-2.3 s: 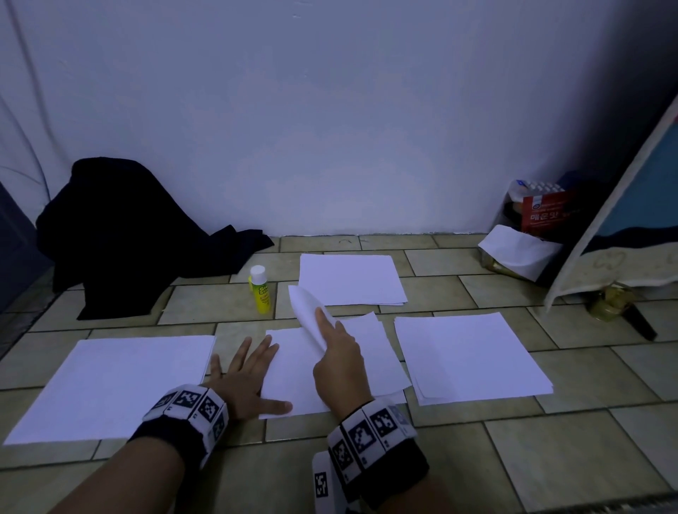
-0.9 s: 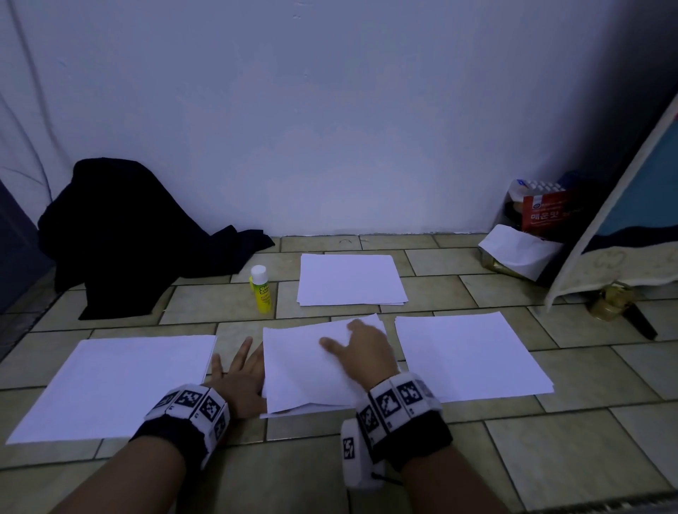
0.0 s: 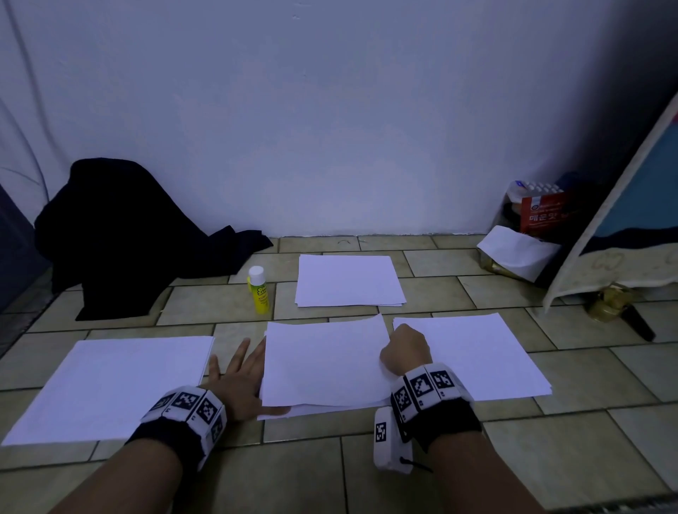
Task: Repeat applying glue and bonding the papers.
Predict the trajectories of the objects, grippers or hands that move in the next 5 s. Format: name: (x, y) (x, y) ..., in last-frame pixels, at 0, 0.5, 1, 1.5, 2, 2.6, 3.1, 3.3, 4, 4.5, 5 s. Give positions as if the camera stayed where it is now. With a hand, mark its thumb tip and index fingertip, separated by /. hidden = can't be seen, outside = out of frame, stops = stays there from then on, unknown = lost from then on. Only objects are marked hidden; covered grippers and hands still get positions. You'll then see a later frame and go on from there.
white paper sheet: (325, 362) (324, 362) (324, 357) (324, 363) (328, 362) (331, 361) (327, 352) (329, 349) (336, 364) (343, 353) (329, 363)
left hand: (294, 408)/(273, 340) (295, 405)/(275, 340) (294, 405)/(274, 341) (294, 406)/(274, 345) (296, 410)/(272, 341) (301, 408)/(275, 341) (302, 406)/(275, 346) (303, 406)/(272, 345) (284, 399)/(268, 343) (294, 405)/(276, 343) (284, 396)/(269, 348)
right hand: (394, 347)/(393, 345) (391, 347)/(386, 338) (393, 347)/(388, 340) (387, 350)/(386, 342) (382, 371)/(381, 347) (390, 360)/(381, 335) (391, 350)/(381, 324) (394, 345)/(383, 320) (263, 438)/(301, 359) (307, 349)/(307, 354) (253, 402)/(294, 367)

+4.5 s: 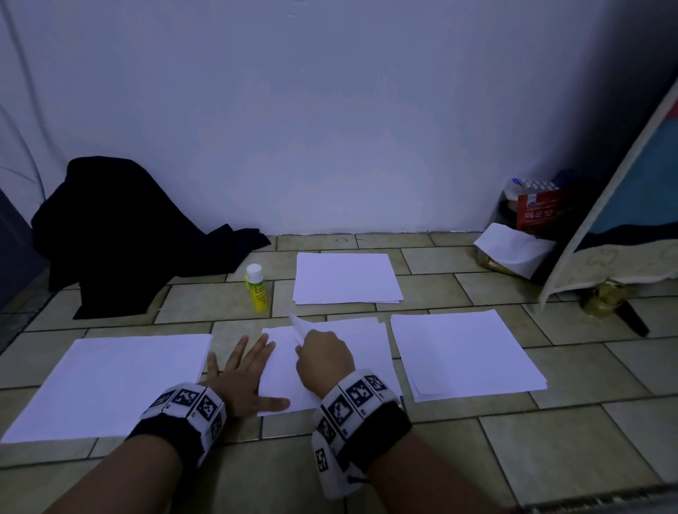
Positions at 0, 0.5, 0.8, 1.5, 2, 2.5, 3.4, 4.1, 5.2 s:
white paper sheet: (341, 350) (327, 360) (326, 363) (338, 339) (344, 289) (330, 330) (332, 333) (343, 300) (328, 337)
left hand: (292, 401)/(274, 341) (282, 392)/(268, 345) (278, 399)/(271, 349) (300, 405)/(272, 341) (288, 403)/(271, 341) stops
right hand: (305, 346)/(305, 351) (252, 398)/(292, 364) (271, 415)/(313, 345) (325, 340)/(318, 341) (356, 311)/(351, 272) (325, 342)/(321, 306) (322, 347)/(325, 310) (361, 327)/(356, 280) (324, 350)/(330, 310)

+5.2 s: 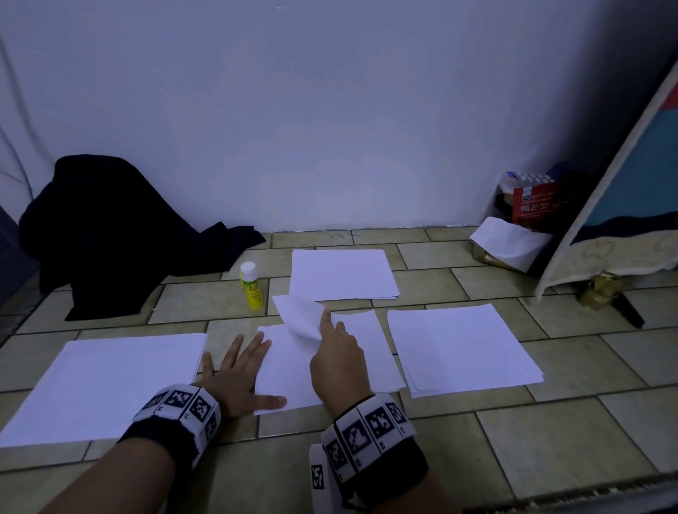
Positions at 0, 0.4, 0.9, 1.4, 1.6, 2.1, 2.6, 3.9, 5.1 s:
white paper sheet: (324, 334) (324, 334) (323, 334) (322, 335) (323, 335) (326, 333) (319, 354) stops
left hand: (289, 401)/(266, 340) (294, 400)/(268, 339) (296, 399)/(269, 339) (292, 402)/(267, 339) (297, 400)/(268, 338) (293, 399)/(269, 339) (296, 397)/(268, 342) (291, 396)/(269, 336) (277, 416)/(260, 340)
right hand: (320, 348)/(325, 307) (320, 346)/(326, 308) (315, 346)/(323, 307) (309, 349)/(319, 309) (310, 348)/(321, 309) (313, 346)/(320, 308) (368, 318)/(380, 329) (386, 328)/(381, 322) (283, 410)/(287, 340)

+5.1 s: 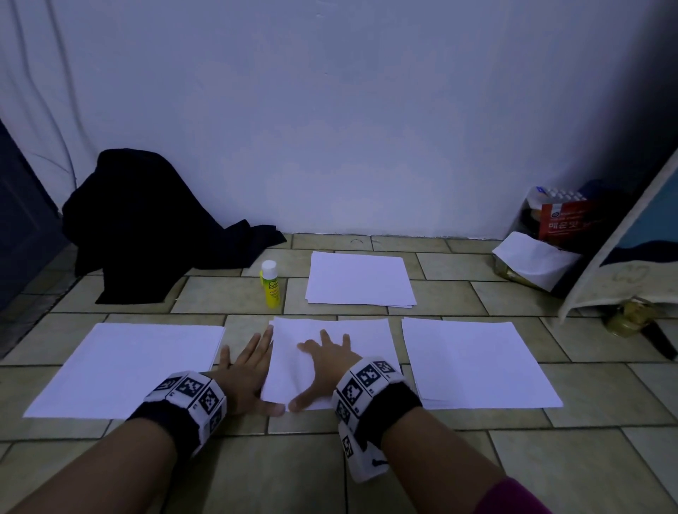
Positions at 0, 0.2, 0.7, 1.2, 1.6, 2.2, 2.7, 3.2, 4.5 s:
white paper sheet: (333, 360) (332, 359) (331, 357) (331, 351) (332, 348) (359, 316) (362, 321) (330, 349) (328, 353)
left hand: (287, 414)/(275, 338) (286, 413)/(275, 333) (287, 399)/(281, 351) (282, 377)/(278, 353) (281, 396)/(279, 350) (279, 400)/(287, 349) (282, 398)/(288, 348) (282, 400)/(282, 352) (279, 398)/(282, 355)
right hand: (293, 409)/(301, 340) (274, 420)/(299, 343) (310, 369)/(306, 345) (327, 366)/(297, 345) (324, 358)/(302, 340) (370, 302)/(357, 291) (369, 326)/(347, 280) (323, 354)/(302, 323) (323, 360)/(300, 335)

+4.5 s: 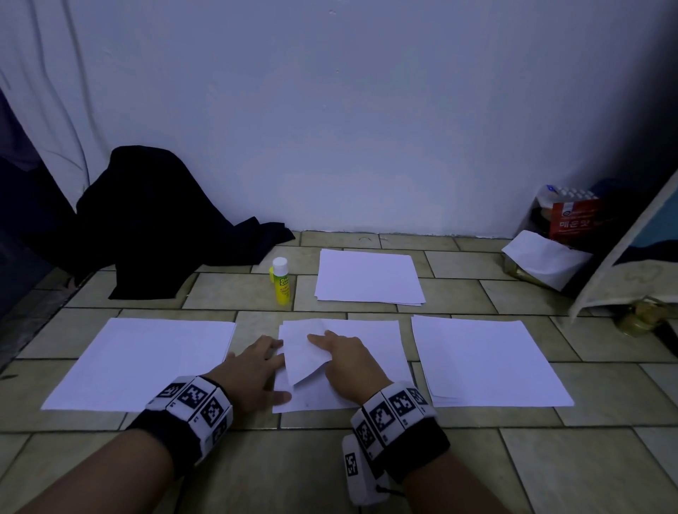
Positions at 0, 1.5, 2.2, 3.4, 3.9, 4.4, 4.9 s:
white paper sheet: (339, 350) (340, 350) (337, 353) (340, 355) (341, 355) (340, 364) (343, 365)
left hand: (291, 394)/(293, 352) (286, 395)/(289, 369) (261, 358)/(269, 356) (289, 398)/(282, 349) (288, 400)/(281, 357) (265, 371)/(277, 351) (297, 402)/(288, 338)
right hand: (334, 356)/(311, 332) (326, 364)/(306, 345) (318, 382)/(308, 357) (344, 377)/(317, 363) (344, 382)/(314, 367) (309, 411)/(305, 364) (330, 390)/(307, 366)

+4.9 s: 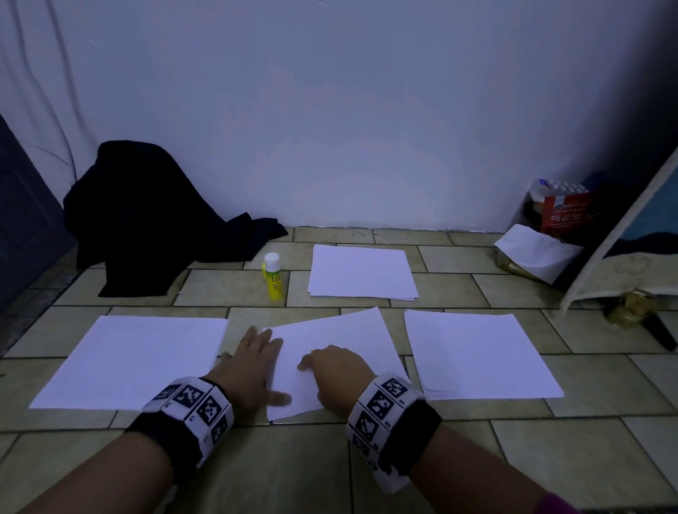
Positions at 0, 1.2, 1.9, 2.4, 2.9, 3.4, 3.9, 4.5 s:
white paper sheet: (336, 360) (318, 374) (325, 390) (329, 384) (340, 363) (328, 366) (327, 376) (323, 382)
left hand: (289, 398)/(281, 333) (314, 374)/(309, 346) (309, 404)/(289, 327) (287, 366)/(284, 338) (304, 398)/(282, 329) (310, 414)/(280, 330) (304, 366)/(304, 352) (304, 404)/(284, 323)
right hand: (323, 385)/(299, 361) (351, 354)/(351, 340) (314, 371)/(327, 319) (322, 351)/(321, 330) (295, 380)/(286, 335) (347, 365)/(368, 310) (339, 351)/(344, 330) (307, 375)/(306, 324)

